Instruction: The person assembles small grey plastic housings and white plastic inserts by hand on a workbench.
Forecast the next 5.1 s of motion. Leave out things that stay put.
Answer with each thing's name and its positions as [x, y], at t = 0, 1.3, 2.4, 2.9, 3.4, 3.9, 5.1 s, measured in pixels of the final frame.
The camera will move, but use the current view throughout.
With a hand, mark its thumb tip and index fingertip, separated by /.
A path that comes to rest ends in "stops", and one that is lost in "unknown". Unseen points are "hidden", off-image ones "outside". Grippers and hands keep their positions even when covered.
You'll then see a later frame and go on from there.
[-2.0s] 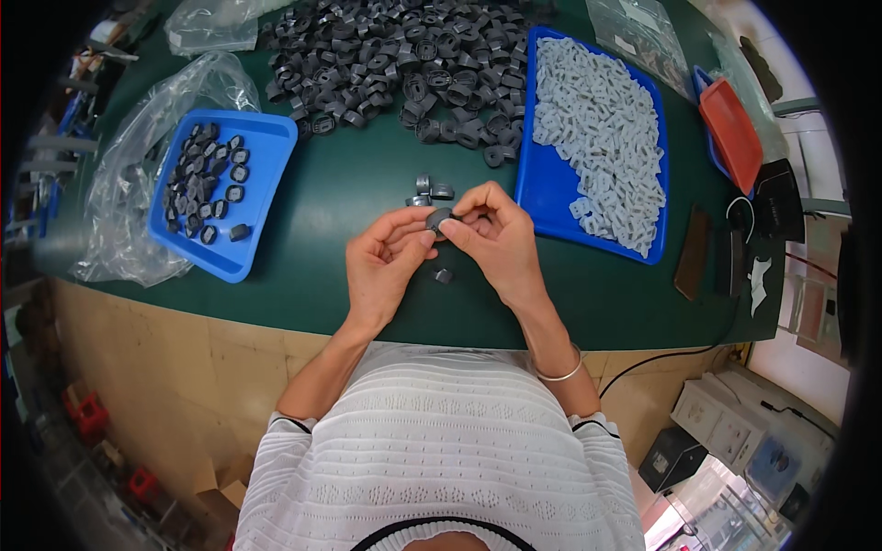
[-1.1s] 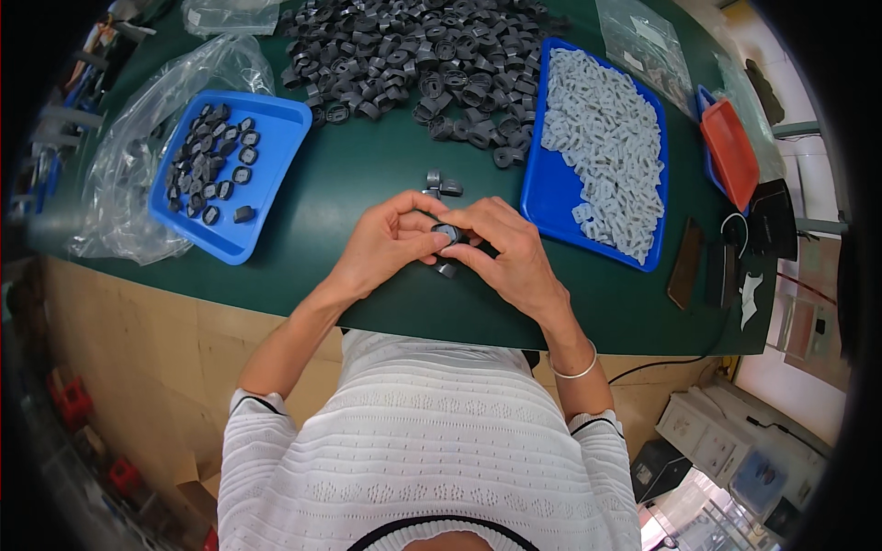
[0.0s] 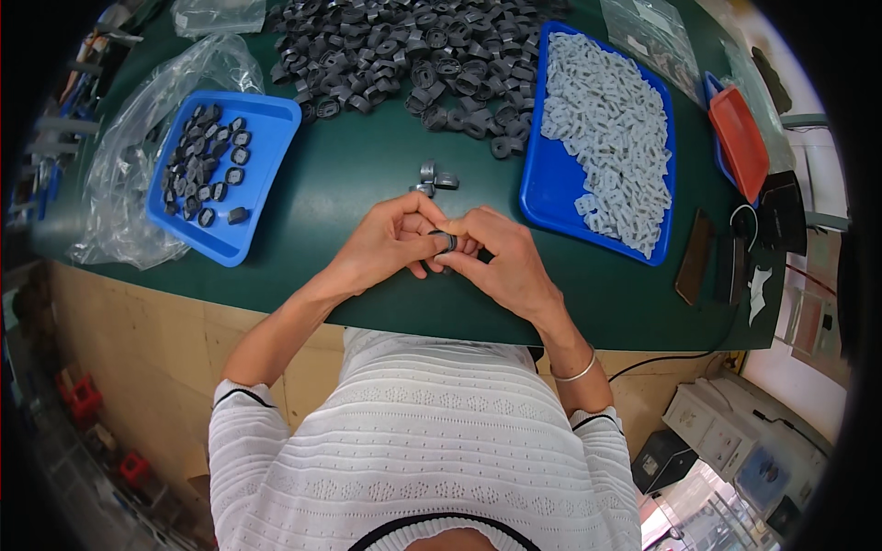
dark grey plastic housing: [442, 242] [396, 270] [410, 245] [410, 231] [399, 240] hidden hidden
dark grey plastic housing: [446, 269] [438, 261] [447, 230] [444, 225] stops
white plastic insert: hidden [582, 204] [459, 241] [447, 249] [453, 233] [454, 226] [445, 221]
left hand: [442, 241]/[444, 233] [431, 274]/[434, 249] [444, 230]/[444, 206] [442, 225]/[451, 202] [433, 231]/[427, 211] [437, 233]/[441, 206] [428, 227]/[428, 205]
right hand: [444, 257]/[443, 232] [585, 210]/[588, 195] [465, 248]/[466, 235] [454, 258]/[453, 245] [463, 238]/[460, 227] [465, 232]/[466, 232] [447, 247]/[442, 208]

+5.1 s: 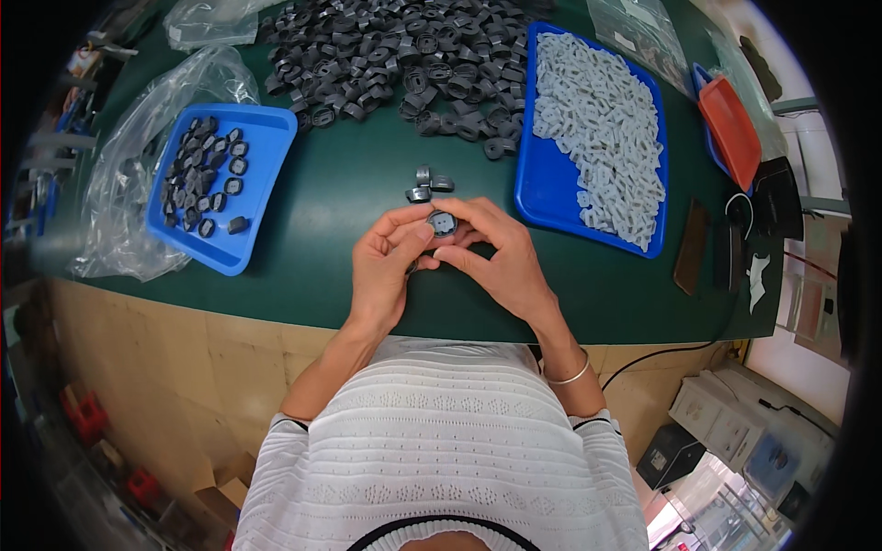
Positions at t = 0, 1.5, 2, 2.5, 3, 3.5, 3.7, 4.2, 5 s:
dark grey plastic housing: [441, 223] [449, 256] [434, 220] [376, 217] hidden hidden hidden hidden hidden
dark grey plastic housing: [418, 194] [418, 194] [418, 194] [418, 194] [421, 205] [409, 235] [417, 242] [435, 226] [454, 216]
white plastic insert: [441, 223] [450, 256] hidden hidden hidden hidden hidden hidden hidden
white plastic insert: hidden hidden hidden [537, 131] [498, 175] [461, 221] [465, 223] [471, 227] [469, 218]
left hand: [425, 229]/[424, 208] [444, 245]/[441, 243] [417, 208]/[424, 228] [379, 181]/[387, 207] [424, 214]/[409, 203] [409, 235]/[423, 217] [418, 239]/[428, 225] [437, 220]/[444, 211] [442, 211]/[458, 201]
right hand: [444, 249]/[438, 210] [443, 269]/[447, 258] [439, 226]/[443, 218] [546, 147]/[543, 133] [502, 185]/[504, 174] [467, 225]/[458, 212] [471, 229]/[465, 217] [474, 230]/[474, 218] [479, 221]/[480, 224]

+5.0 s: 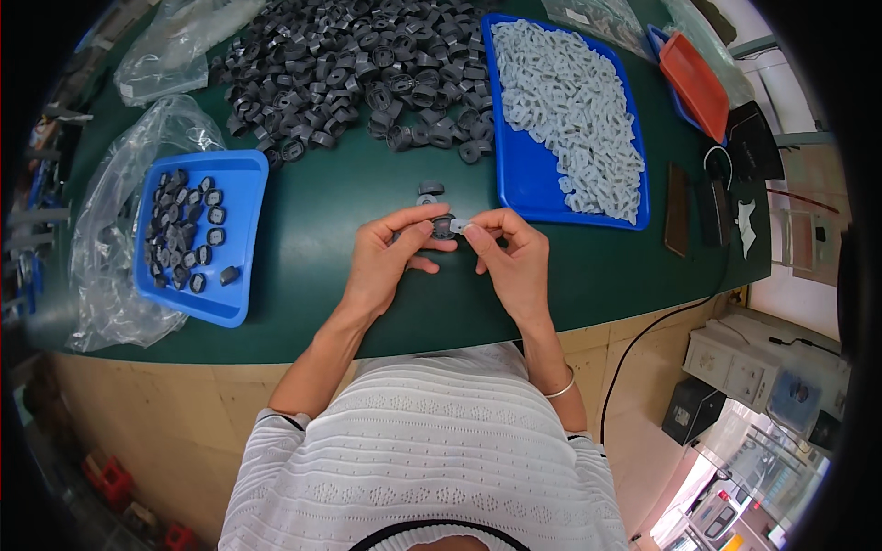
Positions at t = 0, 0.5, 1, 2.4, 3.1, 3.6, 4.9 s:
dark grey plastic housing: [444, 227] [450, 229] [452, 223] [448, 243] [448, 262] [451, 252] [442, 236]
white plastic insert: [459, 226] [452, 232] hidden [447, 243] [449, 248] [451, 251] hidden
left hand: [430, 224]/[444, 210] [436, 231]/[446, 213] [436, 229]/[444, 210] [439, 235]/[438, 219] [446, 261]/[439, 258] [442, 244]/[442, 242] [431, 234]/[431, 238]
right hand: [469, 228]/[471, 230] [461, 234]/[471, 235] [451, 224]/[450, 210] [452, 259]/[445, 227] [441, 279]/[440, 253] [443, 267]/[443, 240] [447, 241]/[445, 223]

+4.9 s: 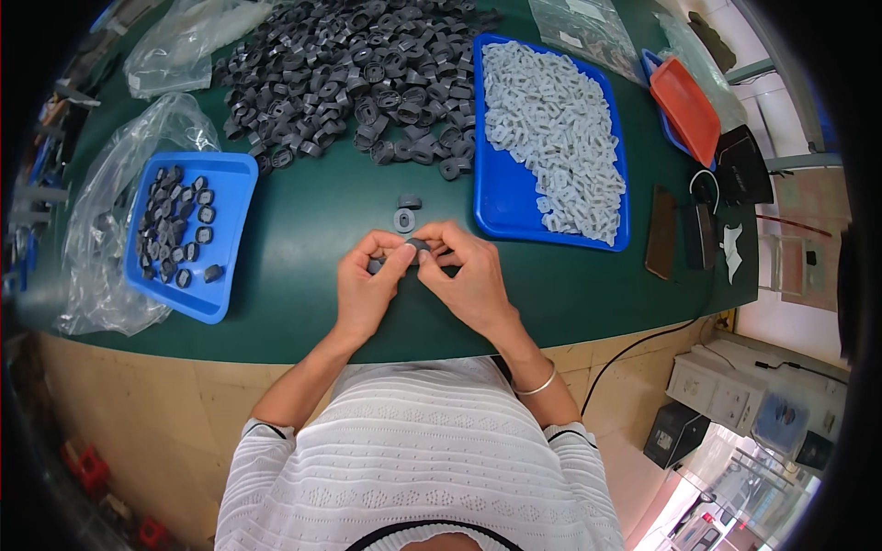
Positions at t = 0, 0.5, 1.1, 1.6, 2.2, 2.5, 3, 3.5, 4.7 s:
dark grey plastic housing: [416, 249] [339, 226] hidden hidden hidden hidden hidden hidden hidden
dark grey plastic housing: [404, 219] [404, 219] [403, 221] [378, 243] [404, 231] [428, 245] [424, 244] [417, 232] [422, 228]
white plastic insert: hidden hidden [449, 207] [420, 219] [424, 228] [438, 237] [436, 239] [423, 230] [424, 229]
left hand: [406, 247]/[406, 251] [364, 220]/[371, 222] [408, 240]/[407, 217] [374, 232]/[382, 230] [399, 225]/[407, 210] [421, 240]/[431, 229] [418, 248]/[422, 221] [408, 243]/[413, 221] [413, 244]/[411, 217]
right hand: [421, 254]/[421, 237] [502, 140]/[495, 129] [457, 207]/[446, 195] [427, 219]/[423, 214] [440, 230]/[438, 223] [451, 239]/[450, 233] [444, 243]/[443, 233] [435, 233]/[438, 231] [424, 232]/[426, 219]

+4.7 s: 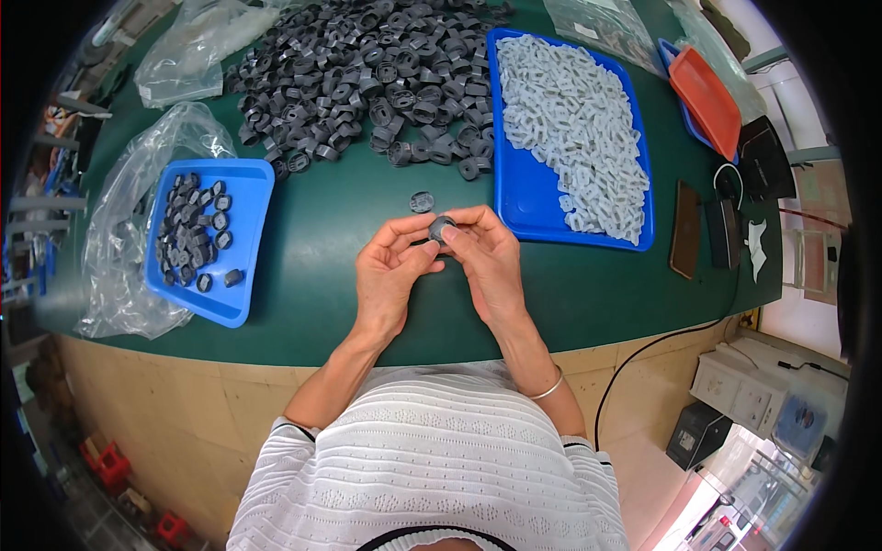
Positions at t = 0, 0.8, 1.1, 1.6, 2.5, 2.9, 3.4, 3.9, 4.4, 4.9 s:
dark grey plastic housing: [442, 230] [432, 236] [436, 263] [434, 273] [443, 244] [445, 250] [413, 241] [383, 232] hidden hidden
dark grey plastic housing: [422, 202] [422, 202] [422, 202] [422, 202] [422, 202] [422, 202] [422, 202] [421, 220] [437, 242] [443, 240]
white plastic insert: [445, 231] [432, 236] [436, 263] [436, 272] [443, 244] [425, 241] [403, 236] [383, 232] hidden hidden
left hand: [434, 246]/[431, 219] [423, 238]/[423, 216] [430, 255]/[432, 242] [433, 275]/[429, 259] [431, 242]/[438, 251] [439, 248]/[443, 254] [389, 214]/[390, 209] [423, 235]/[416, 214] [436, 259]/[444, 229] [432, 234]/[447, 222]
right hand: [445, 234]/[447, 221] [437, 252]/[435, 225] [429, 276]/[440, 257] [431, 286]/[435, 265] [454, 239]/[451, 249] [448, 253]/[455, 250] [549, 164]/[548, 149] [546, 172]/[544, 160] [543, 164]/[542, 154] [505, 209]/[493, 203]

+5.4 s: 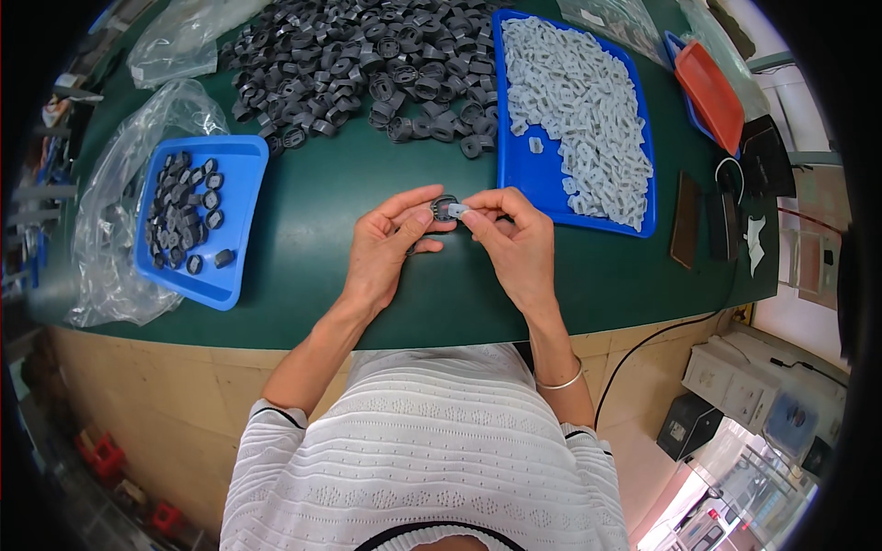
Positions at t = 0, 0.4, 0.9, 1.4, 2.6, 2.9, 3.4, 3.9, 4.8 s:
dark grey plastic housing: hidden hidden [404, 231] [401, 243] [425, 275] stops
dark grey plastic housing: [444, 208] [448, 211] [452, 205] [445, 209] [444, 234] [440, 243] [444, 244] [442, 232] [435, 225]
white plastic insert: hidden hidden [404, 231] hidden [425, 275] stops
white plastic insert: [458, 211] [450, 213] hidden hidden [444, 232] [440, 242] hidden hidden [436, 224]
left hand: [430, 211]/[437, 191] [434, 218]/[439, 195] [440, 217]/[444, 193] [437, 225]/[439, 200] [446, 238]/[448, 215] [442, 248]/[447, 233] [446, 241]/[448, 229] [442, 224]/[455, 213] [433, 238]/[430, 215]
right hand: [466, 217]/[470, 207] [460, 218]/[468, 217] [457, 207]/[465, 194] [449, 217]/[450, 199] [451, 252]/[444, 218] [446, 261]/[438, 230] [447, 258]/[440, 230] [443, 247]/[444, 221] [447, 227]/[441, 225]

